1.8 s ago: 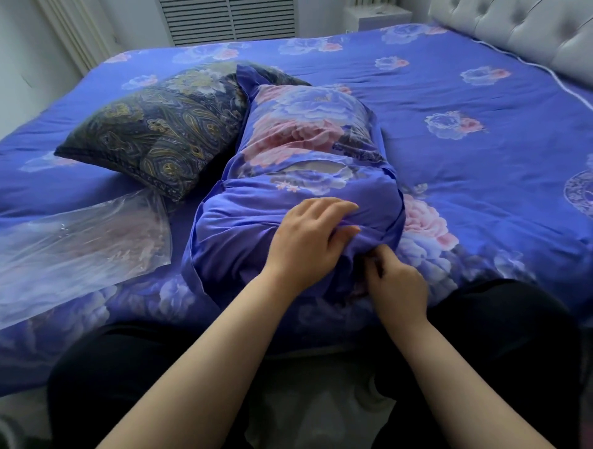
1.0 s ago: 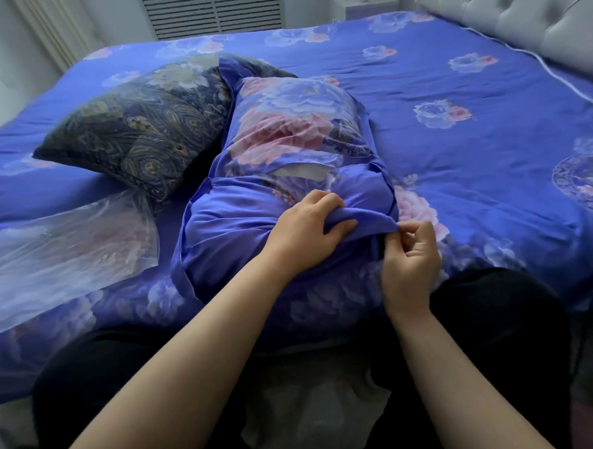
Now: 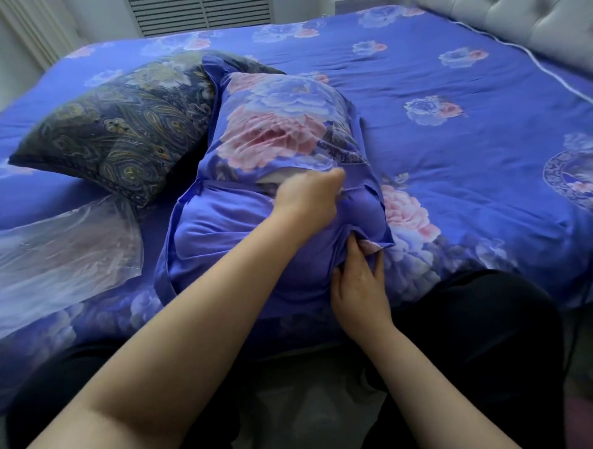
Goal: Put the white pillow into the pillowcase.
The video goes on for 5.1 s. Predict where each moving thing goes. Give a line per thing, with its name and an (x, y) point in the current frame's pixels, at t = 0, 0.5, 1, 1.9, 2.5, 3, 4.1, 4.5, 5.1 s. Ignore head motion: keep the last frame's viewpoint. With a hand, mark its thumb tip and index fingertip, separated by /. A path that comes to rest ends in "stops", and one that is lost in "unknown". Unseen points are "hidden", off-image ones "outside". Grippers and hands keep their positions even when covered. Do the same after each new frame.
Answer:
white pillow in blue floral pillowcase: (278, 171) (305, 174) (280, 177) (280, 178) (280, 177) (282, 175) (288, 178) (291, 177) (305, 187)
left hand: (332, 191)/(331, 182) (294, 127)/(291, 129) (356, 214)/(337, 203) (349, 189)/(333, 185) (337, 192)/(328, 191) (335, 188)/(329, 187) (361, 200)/(355, 203) (358, 199)/(346, 193) (286, 158)/(278, 163)
right hand: (338, 268)/(351, 234) (340, 279)/(343, 258) (358, 250)/(347, 245) (339, 261)/(348, 221) (340, 263)/(345, 227) (339, 257)/(350, 218) (345, 232)/(358, 216) (359, 225)/(354, 227) (363, 277)/(392, 282)

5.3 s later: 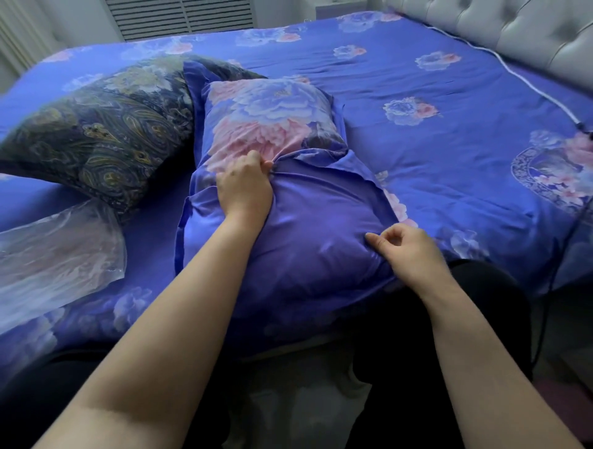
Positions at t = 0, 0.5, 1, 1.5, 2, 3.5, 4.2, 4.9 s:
white pillow in blue floral pillowcase: (285, 183) (284, 188) (262, 193) (258, 200) (254, 196) (282, 197) (277, 195) (290, 193)
left hand: (263, 159)/(256, 164) (279, 171)/(260, 180) (302, 229)/(289, 225) (301, 264)/(286, 261) (292, 242)/(287, 251) (246, 272)/(230, 254) (211, 266)/(218, 257) (244, 231)/(235, 247)
right hand: (363, 233)/(377, 246) (338, 217)/(354, 237) (328, 225)/(334, 238) (314, 274)/(320, 261) (302, 264)/(300, 270) (288, 209)/(308, 207) (250, 261)/(265, 266) (237, 259)/(261, 244)

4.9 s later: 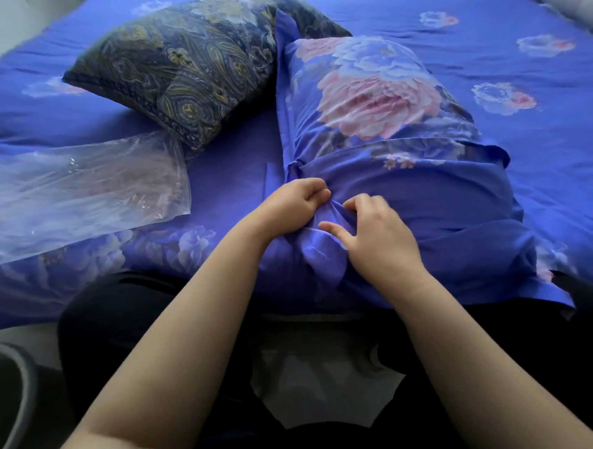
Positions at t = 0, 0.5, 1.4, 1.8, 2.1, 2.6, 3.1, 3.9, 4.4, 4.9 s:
white pillow in blue floral pillowcase: (394, 159) (393, 160) (395, 168) (381, 185) (383, 160) (392, 163) (359, 177) (361, 147) (365, 154) (361, 156)
left hand: (327, 192)/(317, 207) (353, 256)/(332, 224) (292, 296)/(303, 281) (272, 257)/(277, 250) (280, 254)/(248, 279) (247, 223)/(242, 242) (223, 203)/(214, 206) (295, 129)/(298, 116) (288, 136)/(290, 141) (302, 134)/(303, 131)
right hand: (323, 219)/(345, 209) (367, 195)/(374, 201) (318, 190)/(333, 176) (312, 138)/(331, 127) (297, 167)/(325, 152) (307, 139)/(326, 135) (357, 183)/(371, 172) (428, 138)/(418, 137) (449, 148)/(438, 143) (434, 132)/(428, 127)

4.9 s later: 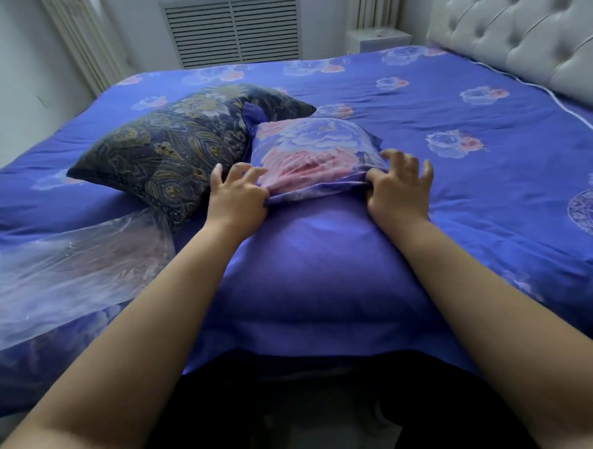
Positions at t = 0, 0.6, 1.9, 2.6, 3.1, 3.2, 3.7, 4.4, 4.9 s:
white pillow in blue floral pillowcase: (320, 215) (320, 219) (325, 222) (326, 221) (326, 223) (326, 224) (326, 224) stops
left hand: (265, 203)/(267, 200) (258, 200)/(258, 196) (250, 207)/(251, 210) (233, 202)/(230, 201) (249, 211)/(245, 200) (250, 204)/(237, 190) (254, 197)/(255, 185) (244, 234)/(249, 225) (217, 231)/(223, 226)
right hand: (378, 189)/(373, 185) (360, 166)/(365, 168) (386, 190)/(389, 193) (423, 191)/(418, 191) (392, 197)/(389, 187) (392, 196)/(391, 174) (402, 184)/(397, 174) (421, 226)/(432, 209) (451, 220)/(442, 190)

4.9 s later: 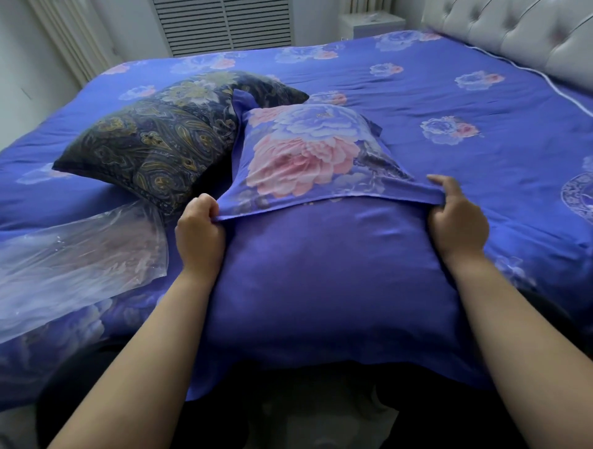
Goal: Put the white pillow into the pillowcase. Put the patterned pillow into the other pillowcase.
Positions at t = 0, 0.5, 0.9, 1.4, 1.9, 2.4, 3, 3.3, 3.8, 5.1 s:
white pillow in blue floral pillowcase: (324, 215) (322, 226) (323, 225) (324, 225) (320, 224) (343, 132) (367, 128) (438, 119) (466, 138) (466, 138)
blue floral pillowcase: hidden hidden hidden hidden hidden (328, 233) (328, 233) (328, 233) (328, 233) (305, 232)
left hand: (208, 221)/(214, 217) (209, 242)/(218, 220) (235, 225)/(240, 216) (257, 202)/(256, 208) (269, 211)/(258, 238) (305, 81)/(296, 77) (339, 84)/(345, 73) (360, 129)/(368, 117) (322, 197)/(321, 184) (309, 241)/(312, 244)
right hand: (445, 206)/(436, 176) (445, 218)/(433, 201) (413, 206)/(408, 197) (378, 178)/(383, 194) (363, 197)/(404, 190) (406, 98)/(413, 100) (396, 115)/(388, 96) (526, 39)/(524, 5) (376, 185)/(376, 168) (329, 234)/(328, 231)

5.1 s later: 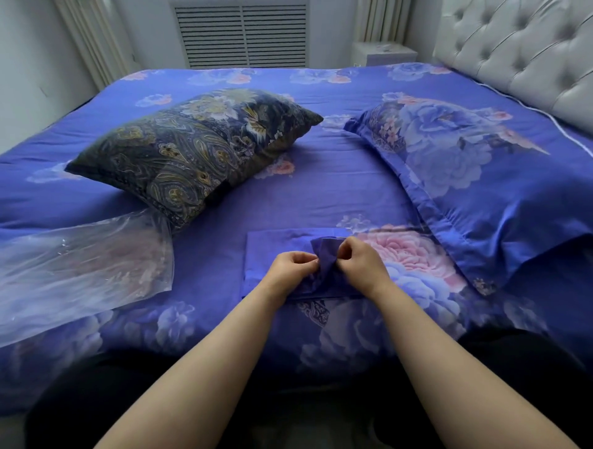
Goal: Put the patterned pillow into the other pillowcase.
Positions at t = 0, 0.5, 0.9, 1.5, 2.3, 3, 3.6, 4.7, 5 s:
blue floral pillowcase: (320, 259) (298, 255) (270, 235) (253, 227) (277, 243) (264, 263) (230, 254) (234, 273) (234, 273)
dark paisley patterned pillow: (190, 148) (190, 148) (190, 148) (190, 148) (190, 148) (190, 148) (190, 148) (189, 134) (186, 133)
left hand: (320, 266)/(323, 269) (240, 201)/(248, 229) (115, 209)/(110, 204) (16, 188)/(14, 191) (141, 235)/(149, 224) (266, 276)/(253, 277) (137, 194)/(142, 187) (168, 160)/(181, 172) (186, 161)/(198, 168)
right hand: (340, 261)/(340, 258) (379, 214)/(374, 212) (374, 198)/(386, 189) (398, 149)/(404, 141) (367, 238)/(364, 239) (288, 306)/(253, 292) (247, 278)/(245, 267) (269, 151)/(258, 167) (259, 127)/(249, 156)

